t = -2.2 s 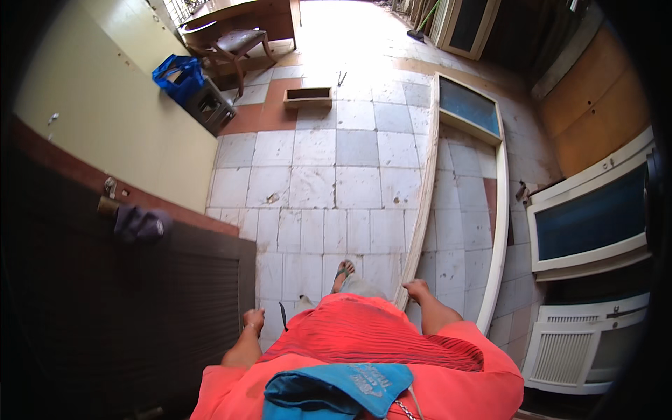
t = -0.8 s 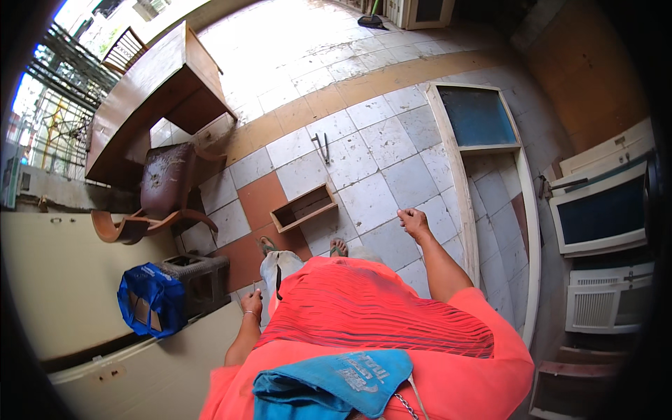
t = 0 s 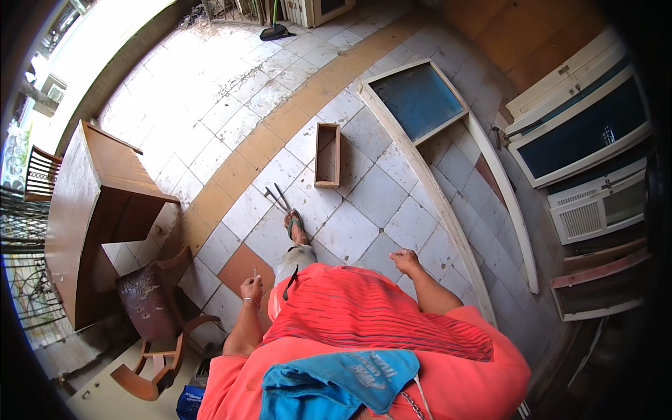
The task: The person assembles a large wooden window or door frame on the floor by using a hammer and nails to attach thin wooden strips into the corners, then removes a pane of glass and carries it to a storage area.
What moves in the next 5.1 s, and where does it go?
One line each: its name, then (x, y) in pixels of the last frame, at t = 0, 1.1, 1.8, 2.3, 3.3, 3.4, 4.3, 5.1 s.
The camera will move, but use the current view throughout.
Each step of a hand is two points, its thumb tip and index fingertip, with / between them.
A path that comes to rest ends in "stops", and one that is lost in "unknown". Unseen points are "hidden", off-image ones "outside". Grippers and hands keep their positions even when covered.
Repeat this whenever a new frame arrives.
thin metal rod tool: (254, 275) (240, 83) (237, 30) outside outside outside hidden (382, 47)
left hand: (258, 274)/(258, 278) (241, 86)/(241, 91) (235, 32)/(237, 34) outside outside outside (408, 6)/(408, 9) (413, 40)/(411, 41)
right hand: (391, 255)/(395, 258) (368, 121)/(370, 130) (333, 86)/(335, 94) (340, 64)/(339, 70) (360, 59)/(356, 63) (368, 50)/(364, 54) (399, 5)/(400, 14) (377, 43)/(378, 46)

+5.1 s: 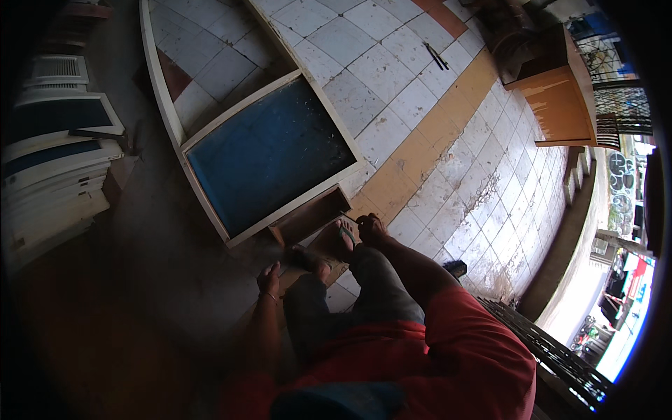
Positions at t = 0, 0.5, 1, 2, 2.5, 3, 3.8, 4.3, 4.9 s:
small wooden drawer: (310, 216) (310, 216) (310, 216) (310, 216) (310, 216) (310, 216) (319, 215) (320, 210) (319, 193)
large cream wooden door frame: (239, 105) (239, 105) (239, 105) (235, 104) (240, 98) (227, 105) (275, 151) stops
thin metal rod tool: (351, 218) (368, 200) (359, 195) stops
left hand: (277, 263)/(277, 266) (248, 240)/(248, 242) (239, 253)/(237, 249) (253, 239)/(241, 229) (243, 230)/(245, 228) (236, 228)/(238, 228) (283, 240)/(282, 240) (284, 235)/(283, 235) (295, 217)/(290, 217)
right hand: (359, 227)/(357, 222) (379, 205)/(380, 203) (379, 168)/(369, 172) (367, 156)/(362, 154) (366, 159)/(364, 151) (368, 152)/(360, 145) (378, 146)/(366, 139) stops

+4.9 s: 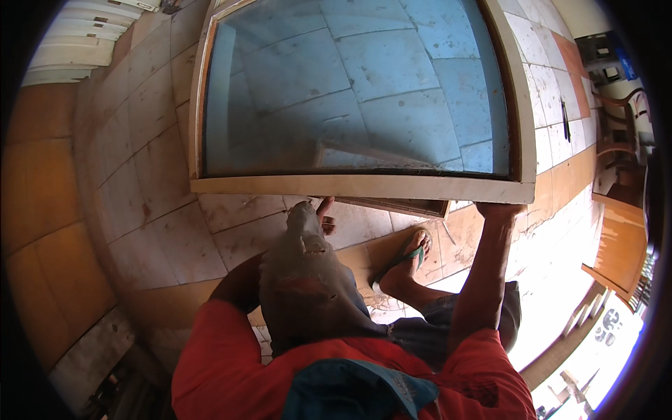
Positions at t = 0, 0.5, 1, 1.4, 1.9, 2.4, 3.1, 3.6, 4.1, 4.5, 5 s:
small wooden drawer: (380, 189) (363, 193) stops
large cream wooden door frame: (357, 89) (362, 96) (347, 90) (346, 48) outside stops
thin metal rod tool: (447, 230) (447, 230) (447, 230) (447, 230) (447, 230) (447, 230) (532, 115) (521, 108) (510, 108) (513, 119) (518, 137)
left hand: (329, 204)/(318, 199) (322, 200)/(328, 205) (279, 211)/(281, 220) (245, 211)/(250, 215) (241, 170)/(238, 167) (327, 135)/(324, 124) (463, 133)/(461, 119) (473, 143)/(474, 125) (476, 132)/(477, 116) (467, 129)/(468, 113) (479, 144)/(476, 113)
right hand: (524, 180)/(510, 156) (528, 182)/(514, 160) (468, 175)/(485, 160) (463, 180)/(483, 164) (486, 178)/(478, 162) (515, 146)/(511, 155) (457, 130)/(449, 133) (477, 111)/(477, 109) (500, 118)/(501, 117) (460, 142)/(449, 144) (441, 145)/(432, 143)

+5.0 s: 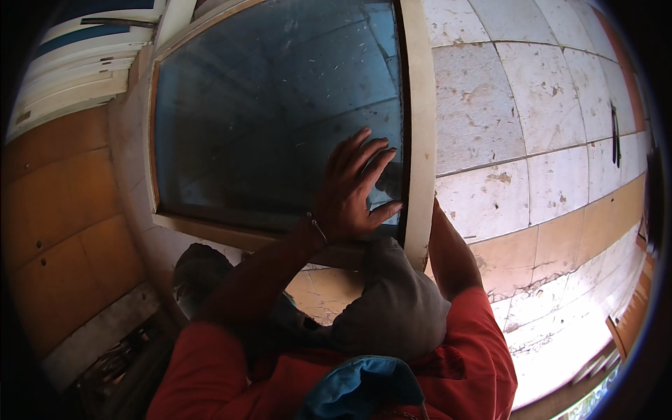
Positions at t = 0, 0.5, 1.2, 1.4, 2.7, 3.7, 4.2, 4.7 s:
thin metal rod tool: (497, 183) (469, 240) hidden hidden hidden hidden hidden hidden
left hand: (395, 202)/(391, 154) (399, 203)/(405, 157) (408, 204)/(408, 161) (404, 203)/(406, 160) (439, 196)/(405, 180) (195, 224)/(215, 225) (171, 219)/(171, 203) (101, 398)/(105, 358)
right hand: (395, 177)/(387, 172) (388, 174)/(381, 168) (380, 170)/(372, 164) (378, 170)/(370, 164) (499, 147)/(467, 133) (337, 17)/(333, 35) unknown

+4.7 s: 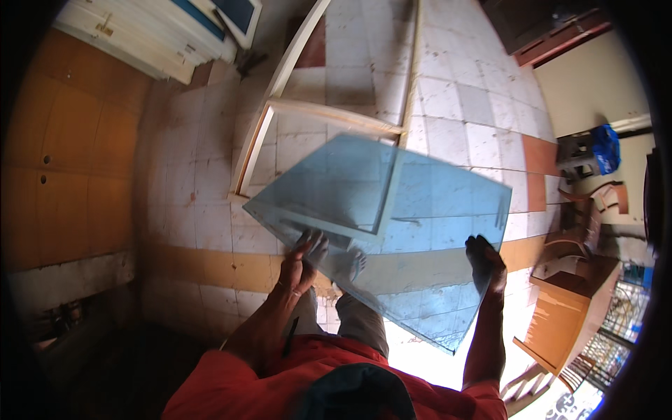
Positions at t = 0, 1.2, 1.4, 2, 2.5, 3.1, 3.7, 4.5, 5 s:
blue tinted glass pane: (394, 226) (540, 208) (547, 166) (538, 62) (509, 0) outside outside outside outside
left hand: (308, 244)/(311, 230) (510, 174)/(508, 175) (508, 137)/(505, 137) (490, 41)/(491, 42) (472, 4)/(473, 5) outside outside outside outside
right hand: (490, 251)/(478, 237) (572, 260)/(572, 254) (590, 212)/(585, 210) (579, 84)/(577, 86) (539, 1)/(536, 1) outside outside outside outside

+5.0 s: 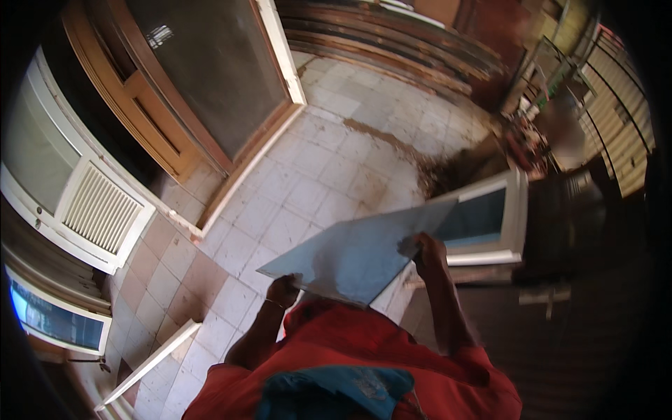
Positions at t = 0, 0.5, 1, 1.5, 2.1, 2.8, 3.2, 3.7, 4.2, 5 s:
blue tinted glass pane: (359, 250) (368, 149) (372, 84) (357, 41) (339, 23) (311, 13) (296, 9) (277, 5) (258, 10) (238, 19)
left hand: (290, 275)/(296, 271) (313, 166)/(317, 167) (330, 115)/(332, 116) (333, 70)/(336, 70) (328, 48)/(331, 49) (313, 34)/(314, 35) (301, 25)/(301, 25) (284, 14)/(285, 15) (275, 28)/(274, 32) (292, 22)/(295, 24)
right hand: (419, 235)/(413, 237) (421, 133)/(418, 135) (401, 60)/(400, 62) (373, 20)/(371, 24) (345, 6)/(344, 8) outside/(313, 0) outside outside (255, 4)/(256, 3) (235, 17)/(237, 16)

